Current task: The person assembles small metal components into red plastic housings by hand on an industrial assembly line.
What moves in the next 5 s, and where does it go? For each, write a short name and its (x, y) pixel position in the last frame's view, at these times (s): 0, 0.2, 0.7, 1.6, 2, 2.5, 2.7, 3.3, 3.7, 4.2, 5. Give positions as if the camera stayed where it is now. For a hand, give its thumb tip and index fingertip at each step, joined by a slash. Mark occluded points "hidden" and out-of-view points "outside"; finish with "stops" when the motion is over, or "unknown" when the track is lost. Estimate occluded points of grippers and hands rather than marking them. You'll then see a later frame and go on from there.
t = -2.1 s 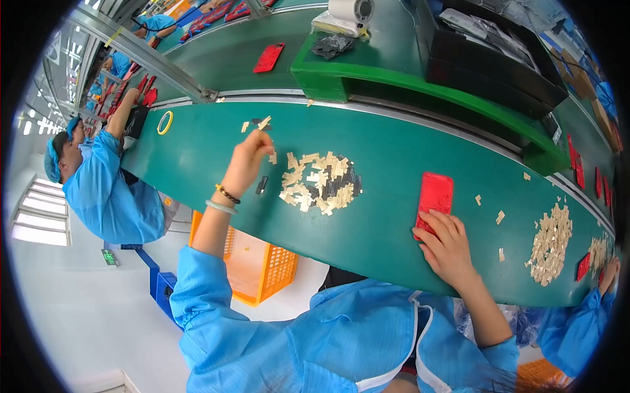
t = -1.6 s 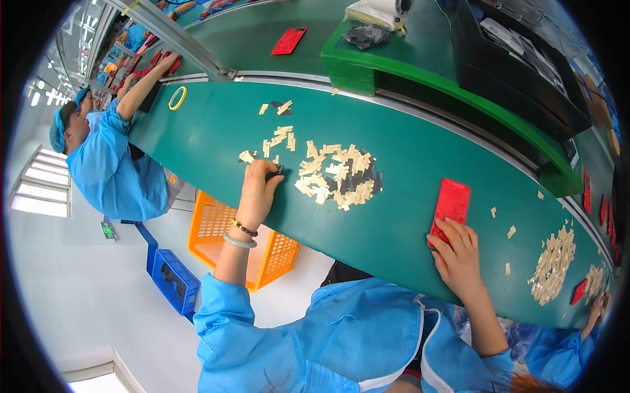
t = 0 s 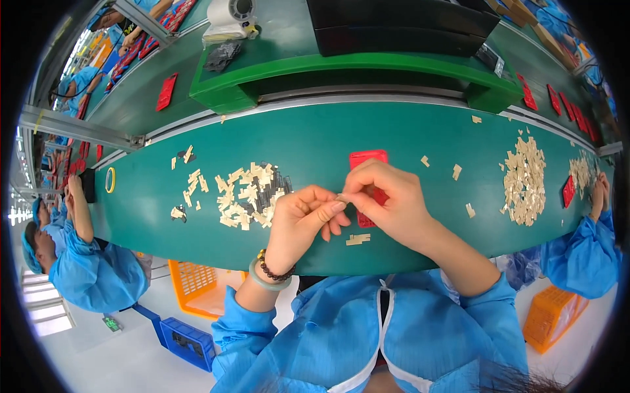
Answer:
red plastic housing: (370, 187) (370, 187) (370, 187) (370, 187) (376, 189) (376, 190) (377, 190) (378, 190) (380, 186) (386, 193) hidden
red plastic housing: hidden hidden hidden hidden hidden hidden hidden (192, 80) (192, 80) (192, 80) (189, 120)
small black strip with beige backing: (341, 197) (354, 203) hidden hidden (373, 156) (371, 158) (370, 158) (375, 157) (378, 155) hidden hidden
left hand: (333, 200)/(338, 195) (346, 211)/(352, 206) (367, 237)/(375, 224) (347, 168)/(346, 143) (371, 197)/(368, 172) (372, 198)/(368, 174) (373, 198)/(369, 176) (371, 192)/(369, 178) (377, 185)/(376, 163) (384, 179)/(376, 171) (206, 138)/(205, 122)
right hand: (344, 199)/(343, 185) (359, 211)/(361, 198) (408, 202)/(418, 192) (376, 172)/(378, 166) (376, 148)/(378, 155) (374, 152)/(379, 155) (375, 152)/(379, 156) (382, 164)/(386, 152) (391, 177)/(394, 164) (392, 226)/(389, 215) (327, 211)/(320, 197)

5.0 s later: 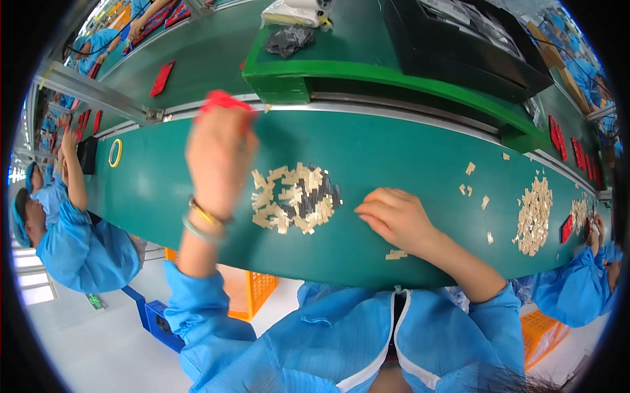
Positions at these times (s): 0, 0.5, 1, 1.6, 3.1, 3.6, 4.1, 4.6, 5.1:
red plastic housing: (226, 108) (385, 183) (385, 183) (385, 183) (385, 183) (390, 187) (390, 185) (395, 184) (392, 191)
small black strip with beige backing: (396, 254) (416, 252) (439, 258) (416, 229) hidden (384, 154) (380, 155) (389, 152) hidden
left hand: (244, 131)/(249, 114) (339, 237)/(336, 209) (411, 256)/(409, 251) (406, 236)/(408, 233) (387, 207)/(396, 185) (382, 192)/(383, 172) (381, 191)/(382, 173) (383, 180)/(389, 162) (402, 174)/(393, 160)
right hand: (365, 226)/(361, 212) (418, 287)/(419, 256) (437, 270)/(439, 267) (423, 228)/(426, 220) (409, 216)/(409, 208) (389, 149)/(391, 153) (385, 151)/(388, 154) (396, 167)/(396, 156) (400, 219)/(402, 208)

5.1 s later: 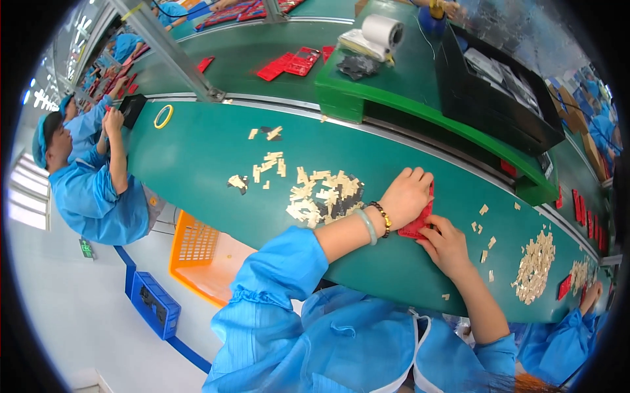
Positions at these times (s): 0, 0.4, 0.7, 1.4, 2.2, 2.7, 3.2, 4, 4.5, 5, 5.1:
red plastic housing: (419, 211) (329, 146) (235, 55) stops
red plastic housing: (275, 67) (275, 67) (269, 72) (457, 252) (423, 257) stops
small black strip with beige backing: hidden hidden hidden hidden (355, 186) (385, 189) (423, 227) (422, 229) stops
left hand: (428, 203)/(423, 190) (318, 183)/(330, 167) (250, 86)/(259, 71) (344, 193)/(350, 181) (351, 192)/(352, 186) (370, 199)/(370, 194) (412, 238)/(419, 238) (411, 224)/(428, 217) (409, 270)/(419, 248) stops
right hand: (419, 242)/(423, 231) (389, 255)/(393, 223) (431, 260)/(434, 239) (412, 285)/(414, 254) (372, 216)/(372, 196) (391, 198)/(393, 188) (428, 228)/(426, 222) (450, 251)/(455, 243) (426, 228)/(427, 232) stops

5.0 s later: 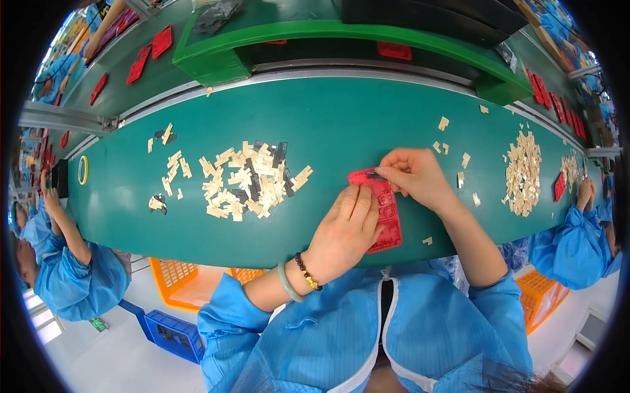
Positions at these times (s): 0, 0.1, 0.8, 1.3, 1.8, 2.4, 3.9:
red plastic housing: (379, 210) (379, 210) (381, 213) (379, 207) (381, 219) (121, 70) hidden
left hand: (376, 226)/(373, 198) (376, 226)/(374, 197) (370, 226)/(371, 198) (374, 205)/(378, 176) (382, 206)/(378, 187) (160, 82)/(158, 51) (315, 184)/(318, 178)
right hand: (379, 171)/(380, 174) (375, 170)/(376, 174) (371, 176)/(374, 178) (395, 199)/(396, 182) (391, 251)/(389, 243) (365, 217)/(354, 197) (330, 168)/(326, 153)

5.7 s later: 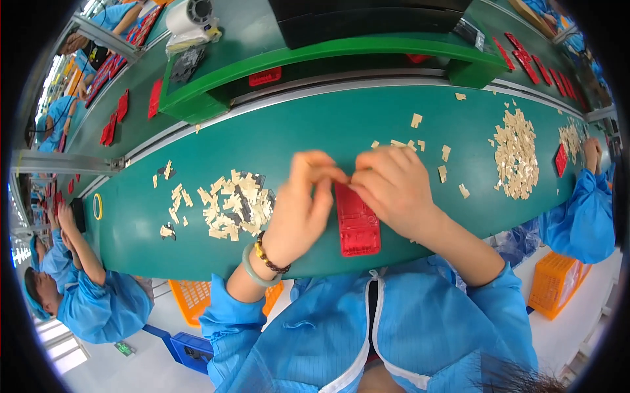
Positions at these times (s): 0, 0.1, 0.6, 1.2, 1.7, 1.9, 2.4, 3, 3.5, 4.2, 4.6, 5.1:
red plastic housing: (357, 217) (357, 217) (364, 215) (363, 216) (361, 215) (361, 214) (359, 214) (362, 212) (202, 168) hidden hidden hidden
red plastic housing with black patch: hidden hidden hidden hidden hidden hidden hidden (147, 108) (147, 108) (123, 113) (361, 229) (337, 220)
small black strip with beige backing: (348, 182) (347, 162) (353, 182) (353, 183) (357, 181) hidden hidden hidden hidden hidden hidden hidden
small black strip with beige backing: hidden hidden hidden hidden hidden hidden hidden hidden (294, 194) (294, 194) (286, 195) (320, 202)
left hand: (336, 190)/(339, 170) (327, 195)/(330, 172) (357, 226)/(355, 202) (353, 223)/(354, 204) (352, 205)/(357, 185) (353, 202)/(355, 181) (352, 201)/(356, 179) (353, 208)/(352, 176) (221, 207)/(219, 188) (139, 123)/(134, 106) (286, 206)/(281, 194) (318, 204)/(310, 199)
right hand: (357, 188)/(360, 177) (353, 169)/(358, 162) (358, 180)/(361, 182) (377, 190)/(370, 181) (377, 254)/(373, 235) (378, 256)/(374, 241) (375, 256)/(374, 245) (373, 252)/(371, 241) (339, 249)/(325, 225) (368, 235)/(357, 218) (361, 256)/(341, 227) (330, 202)/(329, 200)

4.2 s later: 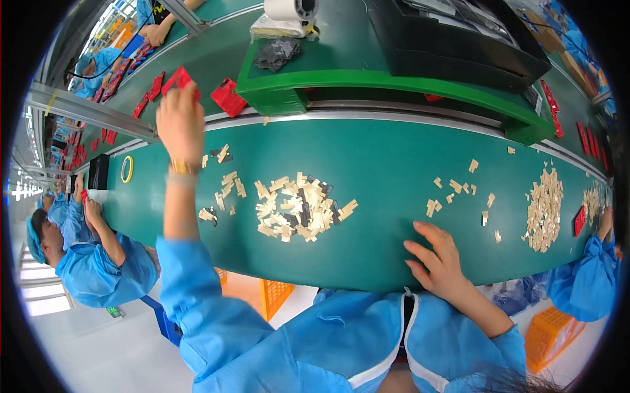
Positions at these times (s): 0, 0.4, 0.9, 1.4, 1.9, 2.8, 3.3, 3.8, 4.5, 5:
red plastic housing with black patch: (180, 84) (402, 254) (392, 243) (392, 243) (392, 243) (390, 242) (389, 243) (389, 240) (360, 228) (152, 75)
small black strip with beige backing: (348, 208) (339, 208) (379, 224) (395, 237) (402, 254) (388, 203) (384, 211) (388, 208) hidden hidden
left hand: (196, 99)/(195, 81) (339, 220)/(337, 207) (377, 226)/(374, 220) (395, 240)/(392, 234) (394, 263)/(403, 251) (375, 244)/(383, 226) (385, 253)/(385, 228) (386, 242)/(393, 216) (358, 263)/(362, 239) (203, 103)/(203, 92)
right hand: (410, 261)/(406, 244) (396, 278)/(386, 249) (393, 227)/(392, 225) (403, 243)/(403, 233) (406, 262)/(417, 250) (397, 209)/(401, 208) (391, 208)/(393, 210) (400, 227)/(401, 214) (379, 269)/(378, 249) (418, 260)/(416, 238)

